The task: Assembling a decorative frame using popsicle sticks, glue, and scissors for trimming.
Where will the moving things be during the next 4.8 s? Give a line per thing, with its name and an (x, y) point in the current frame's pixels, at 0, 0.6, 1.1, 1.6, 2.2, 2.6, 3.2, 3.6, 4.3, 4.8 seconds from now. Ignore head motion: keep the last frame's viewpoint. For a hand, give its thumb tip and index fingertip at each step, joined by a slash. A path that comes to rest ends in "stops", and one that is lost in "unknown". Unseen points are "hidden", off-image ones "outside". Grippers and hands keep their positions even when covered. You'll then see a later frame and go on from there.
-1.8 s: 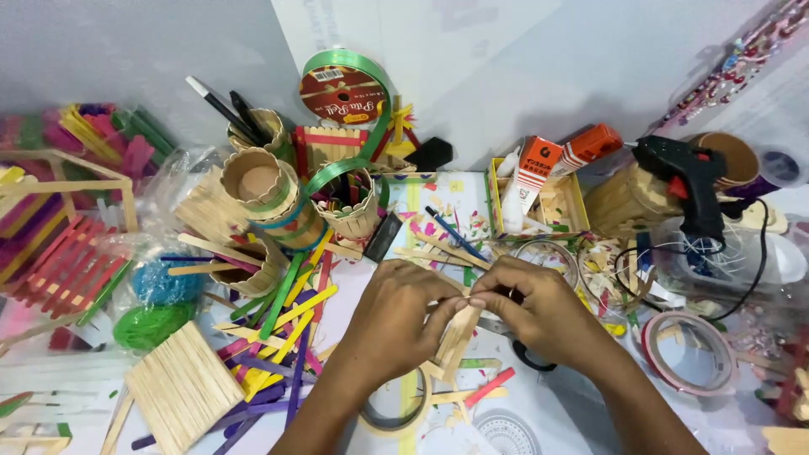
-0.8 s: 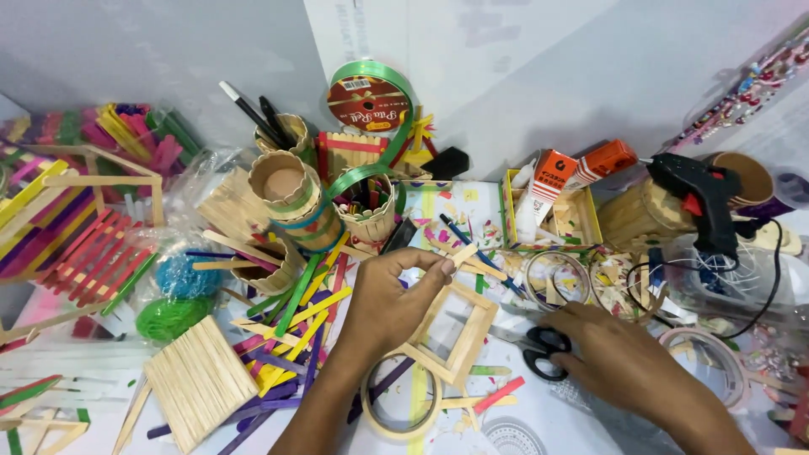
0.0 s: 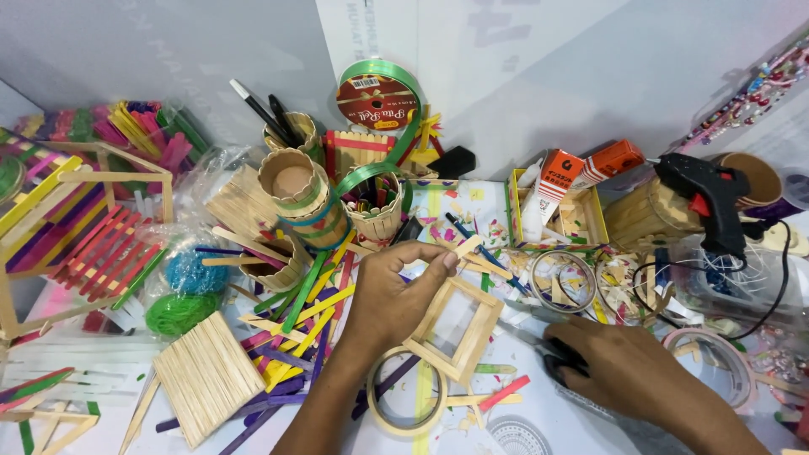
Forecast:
plain wooden popsicle stick: (459, 253) (436, 226) (454, 256) (474, 269) (492, 303) (469, 281) stops
black-handled scissors: (546, 350) (612, 313) (533, 267) (566, 250) (516, 277) (515, 293) (510, 314) stops
left hand: (453, 257)/(457, 263) (435, 239)/(441, 238) (449, 245)/(440, 268) (473, 267)/(465, 264) (491, 312)/(493, 308) (473, 285)/(477, 282) stops
right hand: (562, 369)/(547, 339) (619, 338)/(599, 287) (510, 304)/(529, 263) (538, 277)/(562, 241) (506, 305)/(509, 269) (509, 325)/(502, 292) (503, 343)/(488, 303) (502, 344)/(488, 305) (505, 345)/(493, 297) (509, 349)/(501, 294)

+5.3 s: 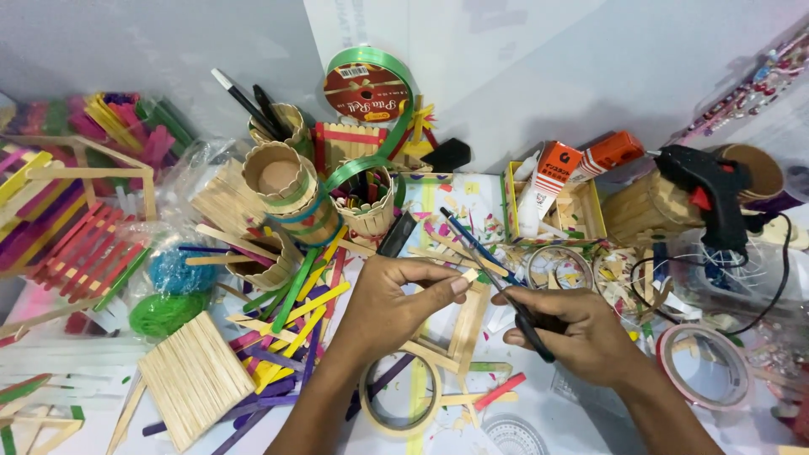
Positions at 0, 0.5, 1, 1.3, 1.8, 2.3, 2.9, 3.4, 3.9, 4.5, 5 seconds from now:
plain wooden popsicle stick: (463, 279) (452, 283) (434, 282) (499, 305) (507, 305) (491, 280) (492, 277) (494, 273) (493, 258) stops
square popsicle stick frame: (442, 324) (442, 324) (442, 324) (442, 324) (442, 324) (444, 314) (467, 317) (465, 310) (470, 299) stops
black-handled scissors: (511, 302) (528, 279) (534, 298) (541, 317) stops
left hand: (463, 283)/(468, 281) (458, 267)/(459, 271) (455, 265)/(453, 263) (484, 294)/(487, 282) (474, 288)/(483, 258) (433, 287)/(422, 284) (468, 283)/(468, 259) (470, 264)/(470, 254) (458, 252)/(458, 240) stops
right hand: (509, 341)/(501, 287) (535, 307)/(537, 277) (542, 321)/(535, 289) (534, 287)/(499, 300) (518, 307)/(520, 323) (514, 292)/(518, 310) (518, 291)/(515, 305) (518, 289)/(516, 301) (543, 278)/(539, 271) (531, 289)/(539, 271) (535, 282)/(543, 262)

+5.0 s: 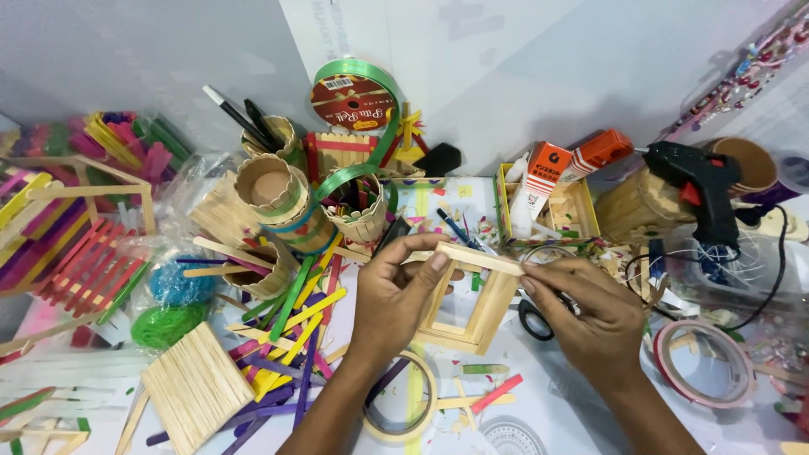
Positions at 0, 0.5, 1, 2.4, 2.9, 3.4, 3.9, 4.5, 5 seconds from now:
plain wooden popsicle stick: (480, 259) (483, 261) (484, 263) (486, 266) (485, 267) (485, 269) (470, 265) (460, 267) (461, 260)
square popsicle stick frame: (461, 300) (463, 300) (463, 302) (461, 297) (456, 297) (453, 298) (458, 349) (456, 346) (461, 343)
left hand: (443, 257)/(445, 243) (448, 260)/(449, 246) (448, 261)/(451, 248) (450, 263)/(450, 243) (449, 263)/(448, 244) (447, 260)/(446, 233) (472, 284)/(472, 288) (467, 277)/(447, 296) (471, 276)/(462, 289)
right hand: (523, 284)/(529, 263) (527, 284)/(529, 266) (536, 280)/(531, 273) (535, 283)/(530, 290) (534, 287)/(527, 291) (525, 291)/(520, 299) (508, 290)/(500, 290) (496, 291)/(491, 302) (491, 297)/(488, 299)

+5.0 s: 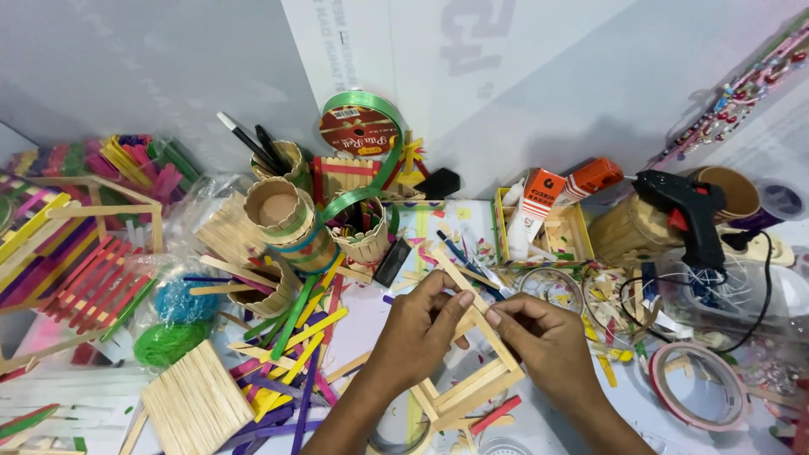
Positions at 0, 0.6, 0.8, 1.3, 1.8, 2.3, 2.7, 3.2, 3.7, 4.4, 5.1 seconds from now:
plain wooden popsicle stick: (460, 279) (472, 299) (471, 298) (472, 300) (473, 300) (472, 299) (473, 301) (473, 300) (475, 301) (481, 288) (473, 297)
square popsicle stick frame: (460, 360) (448, 326) (449, 329) (450, 330) (448, 330) (451, 329) (452, 330) (452, 329) (454, 330) (445, 338) (440, 364)
left hand: (469, 295)/(461, 307) (424, 267)/(453, 267) (428, 270)/(456, 269) (432, 273)/(460, 272) (436, 278)/(462, 275) (435, 279)/(459, 274) (435, 277)/(460, 274) (436, 277)/(460, 274) (435, 276)/(463, 274) (428, 272)/(452, 283) (439, 270)/(464, 294)
right hand: (489, 316)/(486, 317) (510, 325)/(504, 330) (510, 324)/(504, 329) (508, 321)/(505, 328) (511, 320)/(507, 323) (509, 320)/(505, 323) (509, 322)/(504, 321) (511, 322)/(506, 319) (513, 321)/(507, 317) (521, 312)/(517, 315) (513, 322)/(514, 313)

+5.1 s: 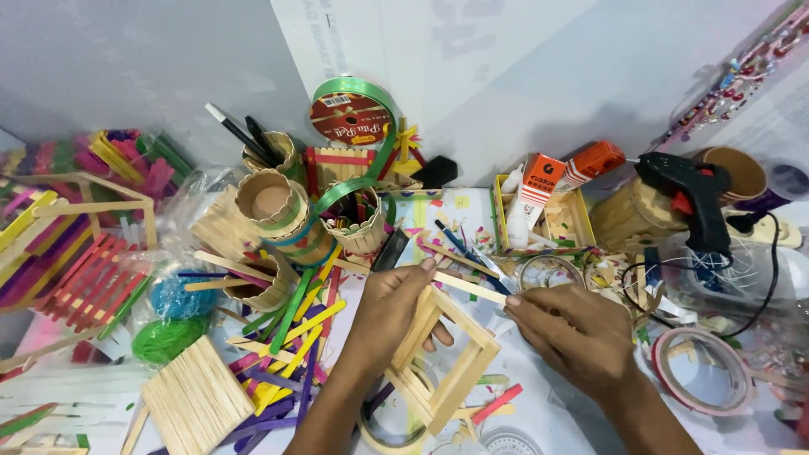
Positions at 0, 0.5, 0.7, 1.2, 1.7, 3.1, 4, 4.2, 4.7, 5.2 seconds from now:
plain wooden popsicle stick: (471, 288) (478, 289) (476, 286) (475, 274) (480, 272) (464, 293) (472, 317) (472, 329) (474, 337) (492, 342)
square popsicle stick frame: (439, 356) (443, 355) (445, 354) (444, 343) (439, 334) (444, 331) (465, 325) (471, 320) (472, 327) (477, 332)
left hand: (436, 261)/(462, 285) (437, 267)/(466, 273) (434, 265)/(465, 272) (437, 268)/(448, 282) (423, 259)/(445, 267) (423, 264)/(459, 276) (416, 300)/(463, 295) (421, 322)/(462, 304) (422, 330)/(462, 312) (426, 330)/(468, 316)
right hand: (512, 313)/(513, 304) (517, 301)/(512, 305) (516, 302)/(513, 305) (519, 299)/(516, 293) (521, 299)/(518, 301) (508, 307)/(504, 312) (526, 323)/(526, 313) (530, 334)/(534, 320) (527, 339)/(534, 320) (517, 347)/(524, 305)

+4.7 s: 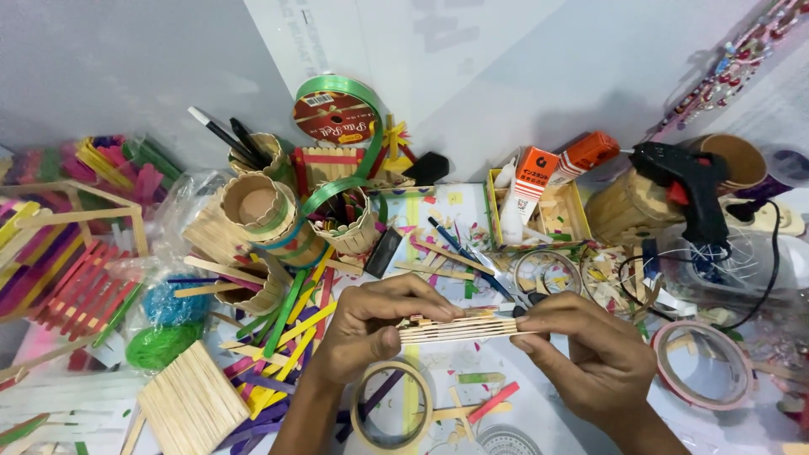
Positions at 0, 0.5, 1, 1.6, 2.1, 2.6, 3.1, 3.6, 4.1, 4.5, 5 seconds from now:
plain wooden popsicle stick: (461, 337) (479, 342) (484, 341) (491, 347) (494, 345) (508, 330) (487, 286) (474, 281) (458, 267) stops
square popsicle stick frame: (459, 327) (464, 332) (468, 330) (476, 334) (479, 333) (488, 321) (467, 336) (456, 330) (441, 317) stops
left hand: (403, 334)/(447, 313) (408, 333)/(455, 317) (410, 333)/(458, 315) (416, 333)/(465, 320) (408, 327)/(466, 308) (452, 325)/(457, 289) (445, 283)/(451, 273) (436, 275)/(444, 269) (418, 265)/(419, 265) (409, 265)/(411, 264) (410, 271)/(412, 269)
right hand: (517, 338)/(524, 319) (507, 346)/(514, 303) (506, 345)/(519, 299) (506, 346)/(512, 310) (510, 346)/(518, 308) (518, 330)/(527, 295) (509, 296)/(509, 266) (510, 298)/(508, 268) (534, 242)/(537, 221) (504, 229)/(518, 217) (496, 232)/(515, 223)

